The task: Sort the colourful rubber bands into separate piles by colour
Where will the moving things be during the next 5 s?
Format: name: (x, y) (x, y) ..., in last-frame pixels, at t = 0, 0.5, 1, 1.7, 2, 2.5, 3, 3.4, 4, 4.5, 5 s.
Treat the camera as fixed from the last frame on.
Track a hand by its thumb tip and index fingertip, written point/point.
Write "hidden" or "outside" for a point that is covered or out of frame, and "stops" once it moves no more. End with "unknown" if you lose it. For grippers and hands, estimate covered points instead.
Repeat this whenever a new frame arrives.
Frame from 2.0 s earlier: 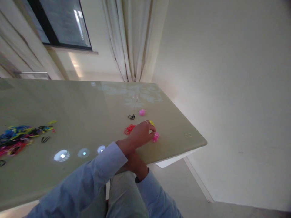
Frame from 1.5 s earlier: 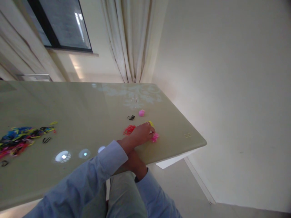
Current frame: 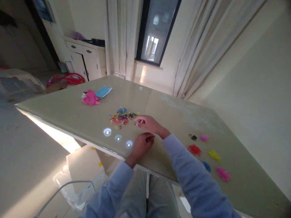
pink rubber band: hidden (128, 118) (128, 118) (130, 117) (134, 116) (154, 124) (186, 143) (215, 163) (236, 177) (229, 174) hidden
left hand: (152, 138)/(155, 138) (150, 140)/(153, 141) (150, 140)/(153, 140) (151, 140)/(153, 141) (152, 138)/(156, 138) (152, 137)/(154, 139) (154, 138)/(152, 137) (154, 138)/(152, 137) stops
right hand: (138, 124)/(135, 122) (129, 119)/(129, 121) (130, 119)/(129, 121) (131, 117)/(130, 120) (133, 115)/(134, 119) (153, 125)/(153, 126) (186, 144)/(185, 144) (216, 163)/(213, 164) (238, 177)/(235, 178) (233, 176)/(228, 175) (234, 177)/(230, 176)

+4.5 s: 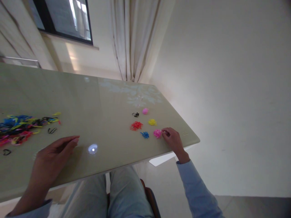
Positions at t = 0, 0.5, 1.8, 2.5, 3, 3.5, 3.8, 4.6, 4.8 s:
pink rubber band: hidden hidden hidden hidden hidden hidden outside (47, 128) (84, 118)
left hand: (77, 140)/(77, 139) (77, 140)/(78, 139) (56, 140)/(62, 137) (16, 142)/(23, 139) (5, 145)/(21, 140) outside/(8, 146) outside/(4, 145) (42, 124)/(46, 132) (79, 119)/(83, 125)
right hand: (163, 132)/(161, 132) (164, 132)/(163, 132) (114, 147)/(116, 150) (115, 147)/(115, 149) (114, 147)/(115, 150) (113, 147)/(115, 149) (114, 147)/(115, 149) stops

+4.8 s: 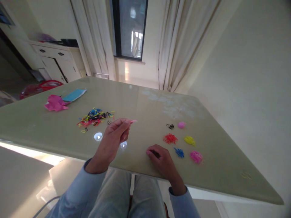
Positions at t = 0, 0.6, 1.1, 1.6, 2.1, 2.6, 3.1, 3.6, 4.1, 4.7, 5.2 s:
pink rubber band: (134, 121) (200, 141) (197, 152) hidden hidden hidden hidden hidden hidden hidden hidden
pink rubber band: hidden hidden hidden hidden hidden hidden hidden hidden (103, 116) (107, 113) (138, 125)
left hand: (131, 121)/(132, 126) (199, 138)/(196, 142) (194, 148)/(193, 152) (191, 141)/(189, 146) (143, 130)/(145, 128) (122, 133)/(122, 138) stops

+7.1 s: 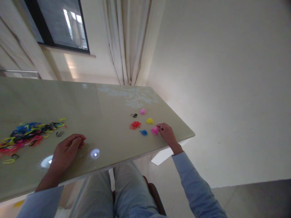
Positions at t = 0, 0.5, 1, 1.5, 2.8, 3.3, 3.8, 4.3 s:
left hand: (81, 139)/(84, 139) (81, 139)/(84, 139) (85, 137)/(89, 135) (50, 138)/(53, 134) (5, 149)/(13, 150) (11, 149)/(16, 150) (16, 147)/(17, 148) (11, 143)/(12, 146)
right hand: (159, 128)/(155, 127) (159, 127)/(156, 126) (128, 134)/(125, 135) (121, 141)/(118, 141) stops

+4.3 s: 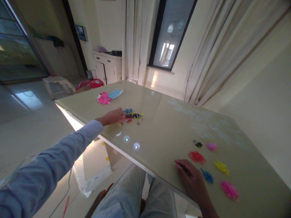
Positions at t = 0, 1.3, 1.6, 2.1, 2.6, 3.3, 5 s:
pink rubber band: (124, 116) (124, 116) (125, 117) (124, 116) (140, 116) (196, 145) hidden
left hand: (123, 116)/(122, 118) (123, 117)/(122, 116) (124, 116)/(122, 116) (122, 115)/(121, 116) (140, 117)/(139, 118) (196, 146)/(194, 148) (227, 176)/(230, 180)

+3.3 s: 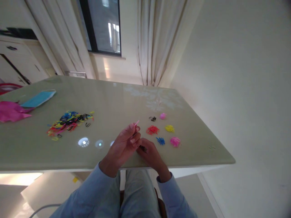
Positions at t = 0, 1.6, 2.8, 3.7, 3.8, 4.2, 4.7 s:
left hand: (136, 125)/(137, 127) (172, 133)/(174, 135) (101, 135)/(104, 135) stops

